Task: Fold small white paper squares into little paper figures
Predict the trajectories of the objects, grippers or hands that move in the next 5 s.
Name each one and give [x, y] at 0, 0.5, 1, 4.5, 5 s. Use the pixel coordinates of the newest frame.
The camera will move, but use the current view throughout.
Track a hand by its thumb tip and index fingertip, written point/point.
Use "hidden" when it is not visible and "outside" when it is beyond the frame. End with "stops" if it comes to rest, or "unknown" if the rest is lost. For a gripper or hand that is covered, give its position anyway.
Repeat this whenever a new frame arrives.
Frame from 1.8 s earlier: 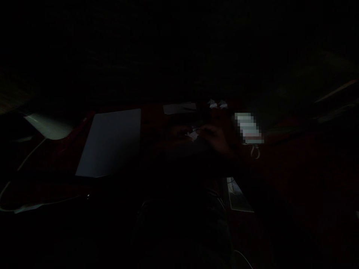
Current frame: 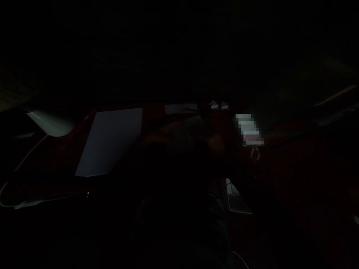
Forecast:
small folded white paper figure: [188, 139] [188, 136] [186, 135] [173, 120] [173, 121]
left hand: [178, 141]/[184, 125] [174, 137]/[180, 125] [174, 136]/[180, 126] [169, 134]/[169, 124] [174, 125]/[175, 119]
right hand: [198, 145]/[189, 138] [198, 145]/[191, 135] [193, 144]/[190, 138] [191, 141]/[192, 134] unknown

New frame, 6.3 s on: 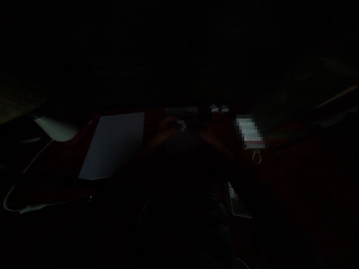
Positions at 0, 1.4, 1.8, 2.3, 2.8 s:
small folded white paper figure: [182, 125] [184, 126] [185, 121] [185, 126] [202, 114]

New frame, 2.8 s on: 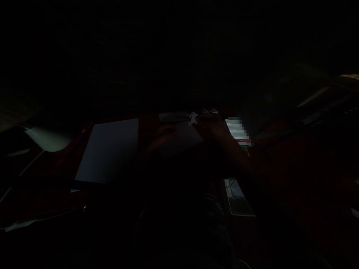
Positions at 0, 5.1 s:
small folded white paper figure: [194, 118] [222, 111]
left hand: [177, 131]/[174, 132] [163, 137]/[159, 129]

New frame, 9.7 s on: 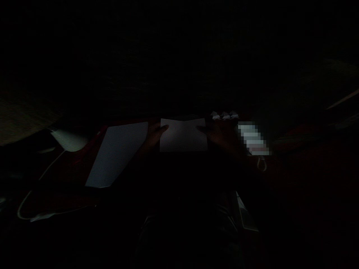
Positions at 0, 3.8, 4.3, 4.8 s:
left hand: [168, 126]/[167, 127] [170, 125]/[169, 130] [175, 127]/[178, 125] [169, 120]/[176, 124]
right hand: [195, 127]/[198, 127] [196, 124]/[197, 128] [192, 126]/[195, 128] [191, 132]/[190, 122]

